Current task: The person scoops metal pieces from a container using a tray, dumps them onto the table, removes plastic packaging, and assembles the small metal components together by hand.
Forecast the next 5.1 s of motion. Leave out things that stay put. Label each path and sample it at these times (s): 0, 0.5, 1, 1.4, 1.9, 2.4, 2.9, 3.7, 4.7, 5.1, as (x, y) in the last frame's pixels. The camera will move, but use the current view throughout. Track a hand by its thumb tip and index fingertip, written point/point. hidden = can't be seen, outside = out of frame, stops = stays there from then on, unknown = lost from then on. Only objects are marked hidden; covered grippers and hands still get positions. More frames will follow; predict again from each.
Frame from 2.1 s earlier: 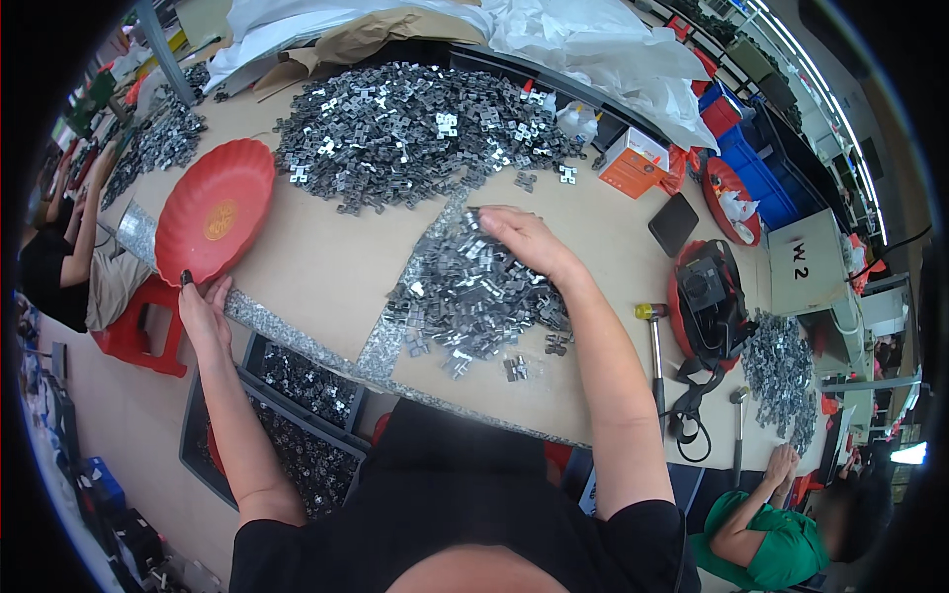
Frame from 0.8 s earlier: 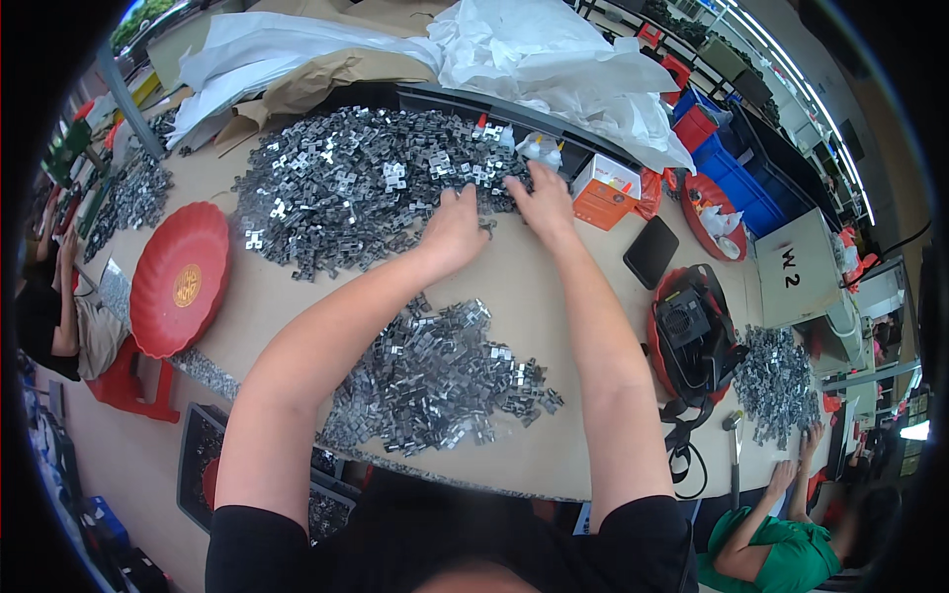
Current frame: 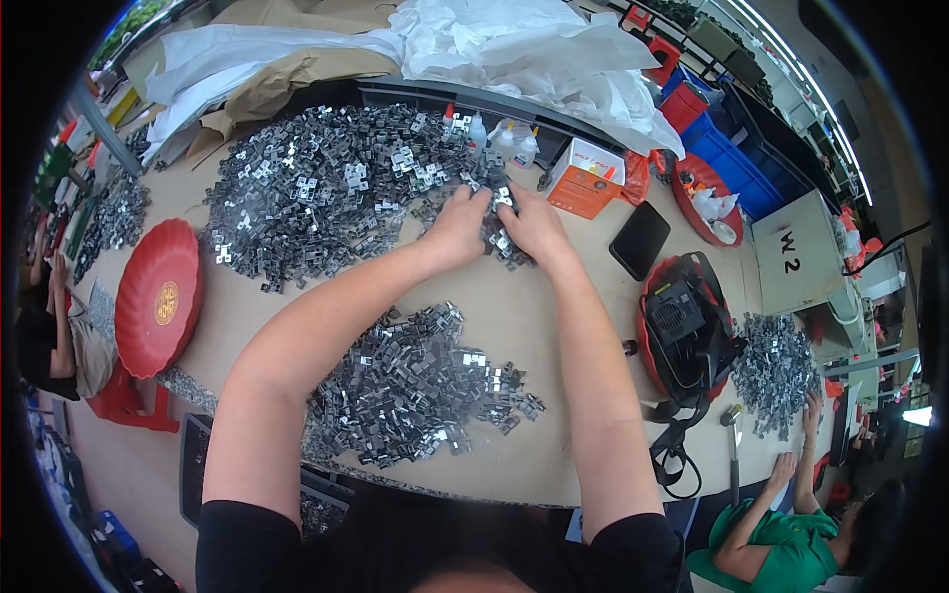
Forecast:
yellow and red headed mallet: (629, 406) (629, 406) (629, 406) (629, 406) (629, 406) (624, 378) (641, 400) (652, 417) stops
bunch of flat metal plates: (498, 225) (507, 234) (517, 258) (502, 259) stops
flat notched metal plate: hidden hidden hidden hidden (540, 311) (540, 311) (540, 311) (540, 312) (528, 416) (524, 415)
left hand: (478, 246)/(486, 199) (444, 234)/(455, 204) (466, 264)/(486, 239) (449, 311)/(468, 301) (500, 367)/(523, 350) (529, 399)/(542, 386) (513, 399)/(536, 385) (522, 411)/(533, 404) (515, 392)/(526, 393) (517, 395)/(525, 402)
right hand: (504, 206)/(509, 191) (528, 197)/(538, 190) (560, 223)/(569, 223) (544, 240)/(556, 232) (587, 330)/(595, 315) (612, 373)/(623, 356) (640, 388)/(647, 374) (537, 322)/(556, 297) (540, 410)/(546, 392) (538, 410)/(538, 390)

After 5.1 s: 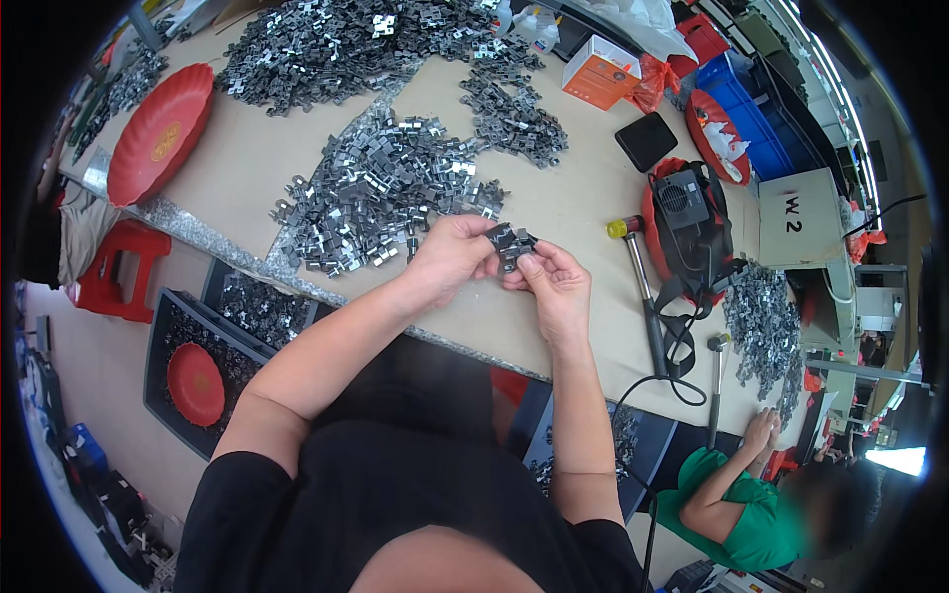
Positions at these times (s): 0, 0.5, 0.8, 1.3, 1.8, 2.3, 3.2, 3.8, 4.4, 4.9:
bent metal clip: (507, 239) (513, 241) (514, 241) (525, 247) hidden hidden hidden hidden hidden hidden
flat notched metal plate: (512, 258) (513, 262) (507, 262) (516, 264) (562, 272) (562, 272) hidden hidden hidden hidden
flat notched metal plate: hidden hidden hidden hidden (557, 164) (560, 213) (521, 251) stops
left hand: (506, 238)/(514, 248) (510, 249)/(517, 252) (502, 261)/(522, 250) (494, 267)/(510, 261) (489, 236)/(492, 219) (507, 239)/(523, 230) (508, 237)/(521, 237) (512, 250)/(526, 244) (510, 254)/(527, 244) (500, 253)/(521, 238)
right hand: (526, 261)/(529, 244) (529, 257)/(527, 252) (526, 258)/(525, 257) (539, 258)/(534, 260) (568, 167)/(585, 166) (561, 211)/(575, 196) (529, 254)/(538, 234) (528, 256)/(528, 248) (536, 249)/(532, 244) (541, 247)/(535, 240)

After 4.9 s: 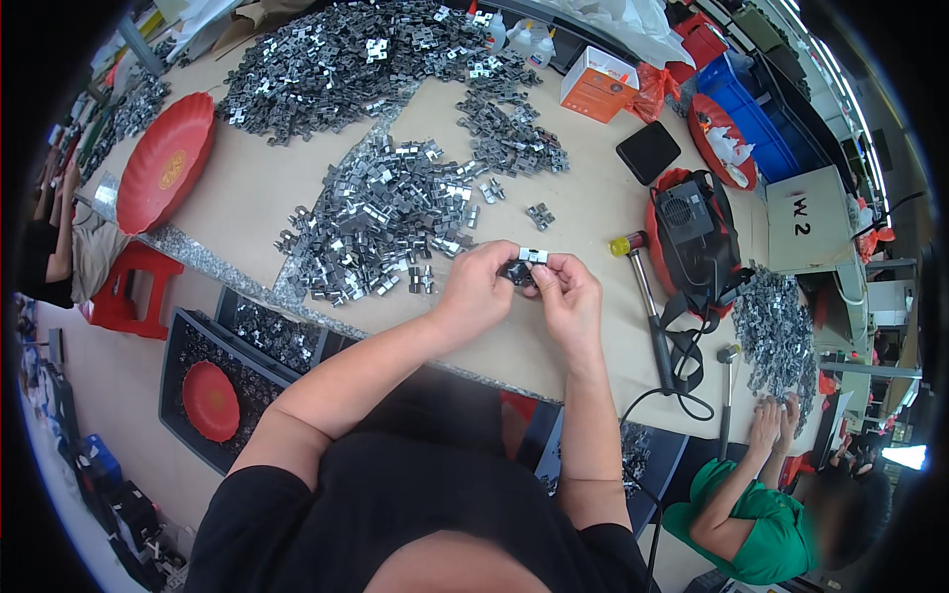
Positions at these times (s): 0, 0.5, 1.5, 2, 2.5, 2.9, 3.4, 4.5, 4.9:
bent metal clip: (532, 256) (543, 303) stops
flat notched metal plate: (519, 273) (573, 299) hidden hidden hidden hidden hidden hidden hidden
bent metal clip: (492, 190) (502, 203) (521, 231) (517, 233) (519, 242) (536, 233) hidden hidden hidden
flat notched metal plate: (540, 216) (540, 216) (525, 251) (522, 253) (518, 262) (528, 250) (550, 260) (551, 262) hidden
flat notched metal plate: hidden hidden hidden hidden hidden hidden hidden (575, 208) (532, 255)
left hand: (502, 277)/(522, 261) (490, 205)/(496, 194) (517, 227)/(527, 235) (504, 236)/(522, 237) (508, 263)/(528, 249) (515, 249)/(530, 243) (474, 255)/(492, 249) (496, 247)/(514, 241) (507, 237)/(521, 234)
right hand: (543, 269)/(537, 262) (563, 232)/(575, 240) (536, 258)/(541, 231) (533, 259)/(534, 237) (536, 257)/(531, 256) (543, 246)/(546, 243) (565, 259)/(573, 261) (573, 210)/(569, 192) (540, 262)/(549, 229)

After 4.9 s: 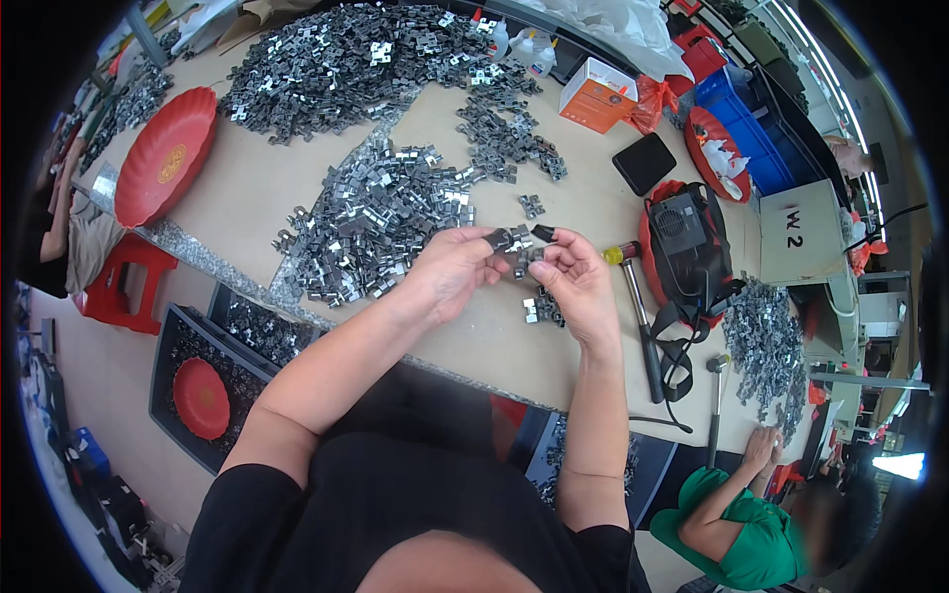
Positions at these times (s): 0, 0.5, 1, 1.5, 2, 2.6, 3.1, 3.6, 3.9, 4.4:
bent metal clip: (513, 239) (510, 247) (521, 254) (524, 259) hidden hidden hidden hidden hidden hidden
flat notched metal plate: (526, 261) (511, 265) (511, 274) (513, 275) (547, 279) hidden hidden hidden hidden hidden
bent metal clip: hidden hidden hidden hidden (463, 215) (491, 227) (496, 226) (508, 236) (505, 241) (507, 246)
flat notched metal plate: (531, 205) (531, 205) (531, 205) (531, 205) (531, 205) (533, 221) (529, 234) (522, 255) (521, 251) (513, 261)
left hand: (502, 243)/(516, 240) (501, 251)/(513, 249) (499, 279)/(521, 263) (490, 281)/(508, 266) (441, 246)/(463, 226) (490, 237)/(495, 229) (488, 238)/(506, 229) (504, 240)/(513, 246) (502, 245)/(515, 250) (501, 261)/(514, 254)
right hand: (534, 268)/(543, 236) (524, 267)/(535, 243) (527, 275)/(529, 260) (531, 272)/(534, 265) (563, 269)/(568, 262) (532, 229)/(536, 205) (531, 234)/(544, 221) (537, 249)/(537, 235) (535, 247)/(528, 240) (526, 250)/(521, 247)

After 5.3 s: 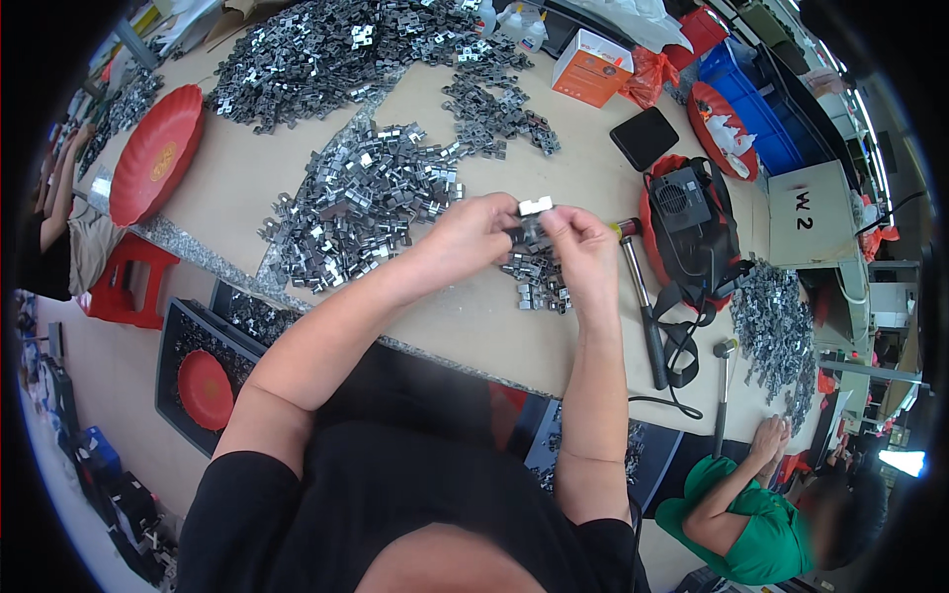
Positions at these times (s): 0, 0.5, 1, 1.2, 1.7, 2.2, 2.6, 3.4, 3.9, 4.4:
bent metal clip: (535, 206) (572, 242) stops
bent metal clip: hidden (503, 250) (511, 231) (507, 223) (507, 221) (493, 210) (502, 228) (516, 232) (526, 224) hidden
flat notched metal plate: hidden (545, 141) (549, 147) (564, 193) (528, 222) (513, 246) (499, 248) (504, 252) (513, 241) hidden
left hand: (501, 245)/(524, 230) (484, 257)/(519, 233) (489, 251)/(519, 229) (493, 247)/(519, 222) (493, 232)/(513, 232) (482, 212)/(498, 223) (485, 228)/(492, 243) (491, 261)/(512, 248) (492, 248)/(507, 235) (474, 217)/(481, 209)
right hand: (556, 217)/(554, 217) (572, 172)/(587, 169) (564, 165)/(578, 154) (563, 193)/(569, 181) (528, 227)/(527, 211) (521, 247)/(541, 213) (508, 250)/(523, 224) (522, 255)/(523, 248) (538, 242)/(535, 240) (560, 141)/(573, 140)

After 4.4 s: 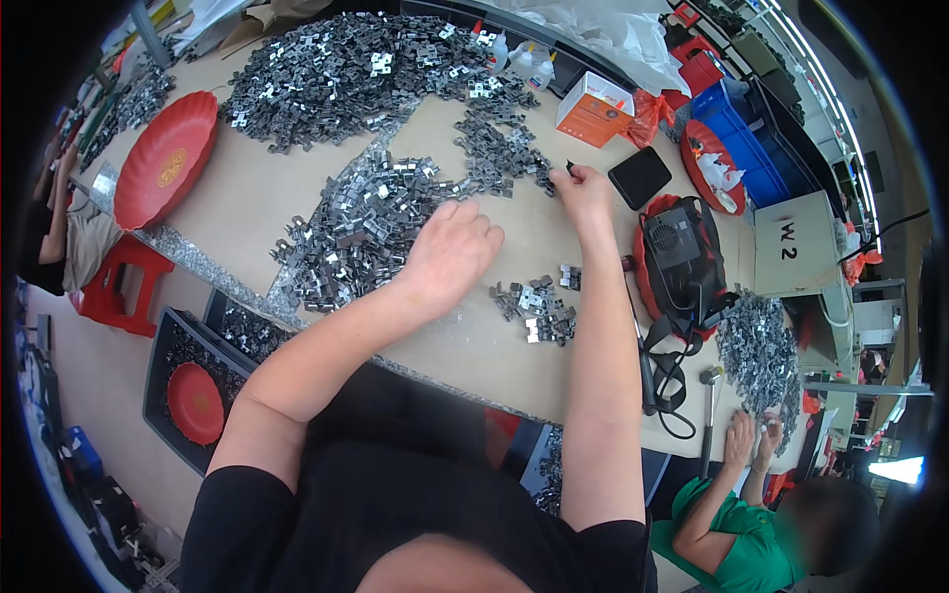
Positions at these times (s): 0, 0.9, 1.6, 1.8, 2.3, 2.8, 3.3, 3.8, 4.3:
bent metal clip: hidden (508, 239) (518, 253) (523, 259) (530, 250) hidden hidden hidden hidden
flat notched metal plate: (547, 182) (515, 262) (508, 270) (511, 278) (520, 269) hidden hidden hidden hidden
bent metal clip: hidden hidden hidden hidden hidden hidden (467, 225) (504, 206) (504, 224)
flat notched metal plate: hidden hidden hidden hidden hidden hidden (505, 191) (517, 223) (512, 241)
left hand: (478, 251)/(485, 243) (492, 244)/(501, 244) (500, 263)/(509, 261) (504, 281)/(509, 281) (499, 269)/(511, 263) (452, 214)/(459, 199) (448, 225)/(458, 207) (485, 222)/(505, 207) (491, 230)/(508, 227)
right hand: (558, 177)/(570, 177) (530, 261)/(540, 234) (525, 269)/(525, 260) (532, 275)/(528, 265) (538, 262)/(535, 257) (526, 214)/(537, 216) (518, 200)/(528, 186) (530, 231)/(530, 216) (524, 245)/(526, 228)

